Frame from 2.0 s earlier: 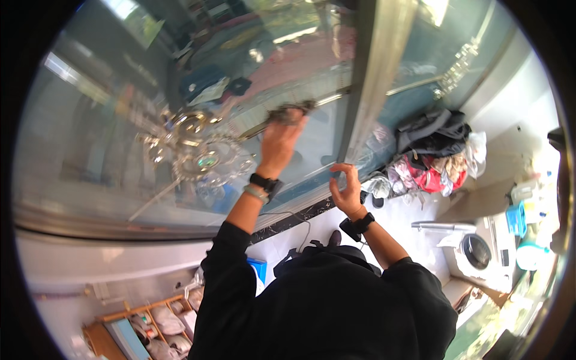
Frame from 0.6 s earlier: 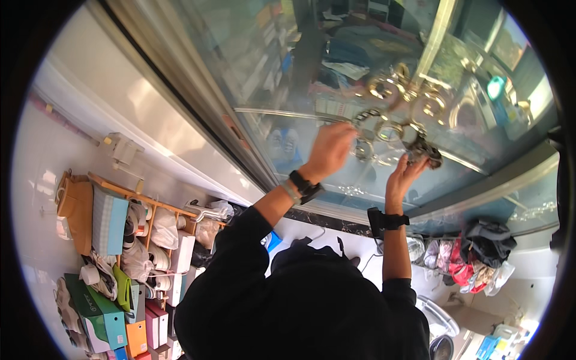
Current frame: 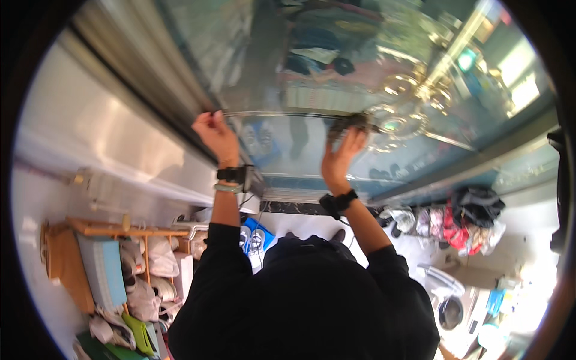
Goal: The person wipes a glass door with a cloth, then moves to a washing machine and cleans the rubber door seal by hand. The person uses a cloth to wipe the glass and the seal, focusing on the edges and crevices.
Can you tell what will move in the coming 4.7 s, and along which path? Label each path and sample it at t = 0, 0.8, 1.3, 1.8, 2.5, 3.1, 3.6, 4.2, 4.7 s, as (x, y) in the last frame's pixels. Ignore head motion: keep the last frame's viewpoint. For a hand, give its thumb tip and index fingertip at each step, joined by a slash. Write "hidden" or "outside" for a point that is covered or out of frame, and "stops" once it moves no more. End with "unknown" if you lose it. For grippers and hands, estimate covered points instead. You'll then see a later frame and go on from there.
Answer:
gray cleaning cloth: (351, 125) (357, 139) (419, 147) (427, 157) (436, 159) (435, 163) (426, 147) (434, 165) (416, 171)
left hand: (218, 111)/(208, 114) (211, 112)/(204, 114) (204, 112)/(200, 116) (197, 113)/(195, 118) (411, 149)/(420, 142) (413, 144)/(431, 141) unknown
right hand: (328, 140)/(348, 125) (337, 151)/(353, 134) (398, 140)/(418, 146) (416, 147)/(425, 154) (428, 150)/(436, 157) (424, 163)/(435, 165) (412, 152)/(428, 152) (424, 162)/(434, 164) (405, 169)/(414, 168)

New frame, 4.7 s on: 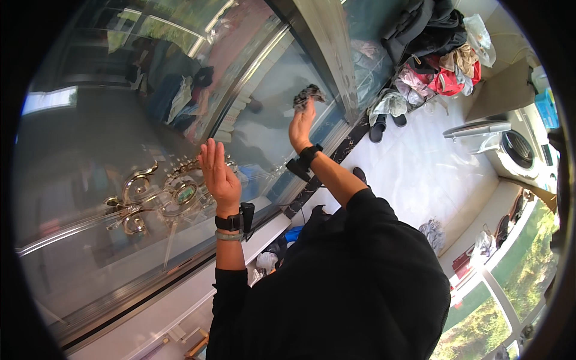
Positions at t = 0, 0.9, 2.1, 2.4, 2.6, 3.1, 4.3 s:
gray cleaning cloth: (309, 97) (240, 178) (263, 135) (288, 122) (310, 80) (312, 81) (327, 99)
left hand: (220, 161)/(220, 142) (207, 196)/(203, 182) unknown
right hand: (295, 113)/(304, 98) (238, 187)/(232, 172) (253, 155)/(260, 139) (274, 136)/(286, 120) (293, 101)/(306, 86) (295, 95)/(307, 82) (311, 111)/(316, 102)

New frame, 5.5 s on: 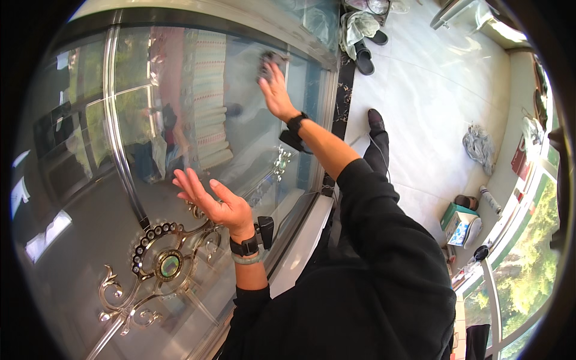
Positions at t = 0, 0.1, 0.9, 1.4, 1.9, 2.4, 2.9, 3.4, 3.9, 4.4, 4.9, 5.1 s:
gray cleaning cloth: (270, 65) (285, 104) (251, 199) (247, 136) (240, 192) (279, 129) (283, 167) (232, 207) (226, 219) (219, 235) (232, 264) (216, 215)
left hand: (210, 182)/(187, 168) (210, 188)/(188, 176) (223, 253)/(209, 244) (226, 261)/(213, 253) (230, 276)/(217, 271) (242, 278)/(229, 271) (255, 259)/(244, 250) (264, 266)/(254, 259) (263, 267)/(252, 262) (250, 273)/(245, 271) (254, 266)/(248, 266) (255, 267)/(249, 269)
right hand: (258, 87)/(262, 70) (272, 118)/(274, 105) (243, 214)/(242, 190) (233, 156)/(240, 129) (233, 214)/(233, 190) (263, 145)/(276, 129) (268, 174)/(276, 163) (236, 230)/(224, 213) (240, 233)/(228, 232) (233, 239)/(222, 243) (244, 258)/(238, 262) (231, 225)/(214, 231)

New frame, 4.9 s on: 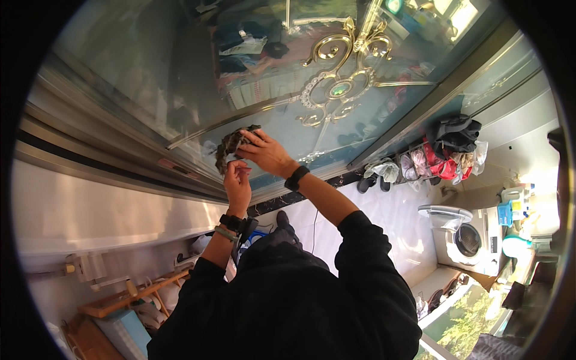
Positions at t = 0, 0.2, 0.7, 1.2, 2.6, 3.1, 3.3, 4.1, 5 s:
gray cleaning cloth: (235, 146) (316, 120) (285, 145) (266, 156) (247, 134) (213, 168) (227, 176) (252, 155) (274, 154)
left hand: (244, 169)/(245, 163) (244, 171)/(244, 165) (247, 168)/(245, 160) (254, 171)/(252, 162) (254, 147)/(260, 133) (214, 174)/(219, 164) (231, 181)/(228, 172) (259, 160)/(265, 156) (261, 162)/(272, 159)
right hand: (253, 156)/(243, 151) (297, 133)/(293, 119) (290, 154)/(283, 143) (273, 155)/(275, 148) (261, 143)/(254, 129) (268, 156)/(264, 152) (276, 162)/(272, 160) (299, 182)/(296, 181) (310, 210)/(306, 208)

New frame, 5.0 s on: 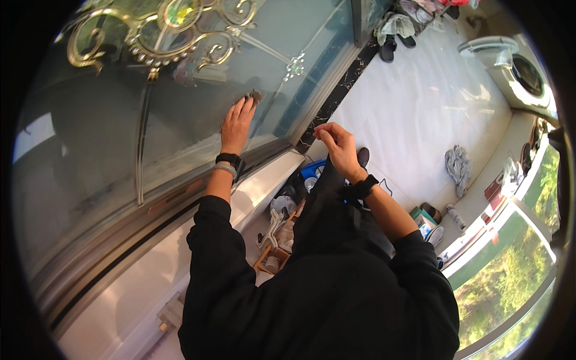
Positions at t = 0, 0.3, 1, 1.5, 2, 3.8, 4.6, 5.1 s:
gray cleaning cloth: (249, 101) (244, 148) (290, 78) (315, 37) outside (353, 47) (357, 51) (359, 48)
left hand: (244, 117)/(252, 105) (245, 156)/(250, 147) (287, 88)/(292, 80) (313, 46)/(318, 39) outside (356, 44)/(347, 41) (356, 50)/(350, 47) (358, 45)/(355, 42)
right hand: (320, 130)/(316, 129) (338, 129)/(333, 128) (354, 110)/(350, 109) (372, 86)/(367, 84) (434, 54)/(429, 53) (378, 52)/(377, 52) (382, 62)/(381, 62) (383, 61)/(383, 61)

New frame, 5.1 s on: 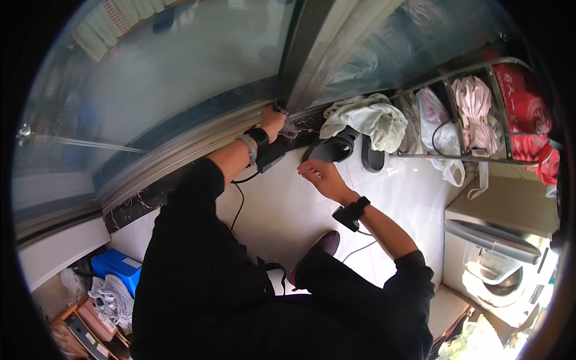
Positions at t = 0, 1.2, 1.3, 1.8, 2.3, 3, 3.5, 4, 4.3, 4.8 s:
gray cleaning cloth: (283, 120) (294, 104) (288, 109) (289, 104) (293, 100) (310, 96) (314, 84) (317, 103) (332, 110) (335, 100)
left hand: (285, 114)/(284, 106) (289, 72)/(275, 65) (289, 72)/(275, 64) (290, 73)/(277, 63) (293, 72)/(279, 61) (277, 104)/(274, 99) (278, 81)/(273, 66) (301, 82)/(277, 56) (298, 76)/(275, 53) (300, 77)/(279, 55)
right hand: (302, 172)/(301, 171) (277, 115)/(295, 103) (274, 114)/(286, 107) (276, 106)/(289, 102) (282, 105)/(299, 97) (296, 100)/(314, 82) (293, 94)/(308, 83) (312, 104)/(321, 101) (328, 113)/(338, 113) (328, 104)/(339, 101)

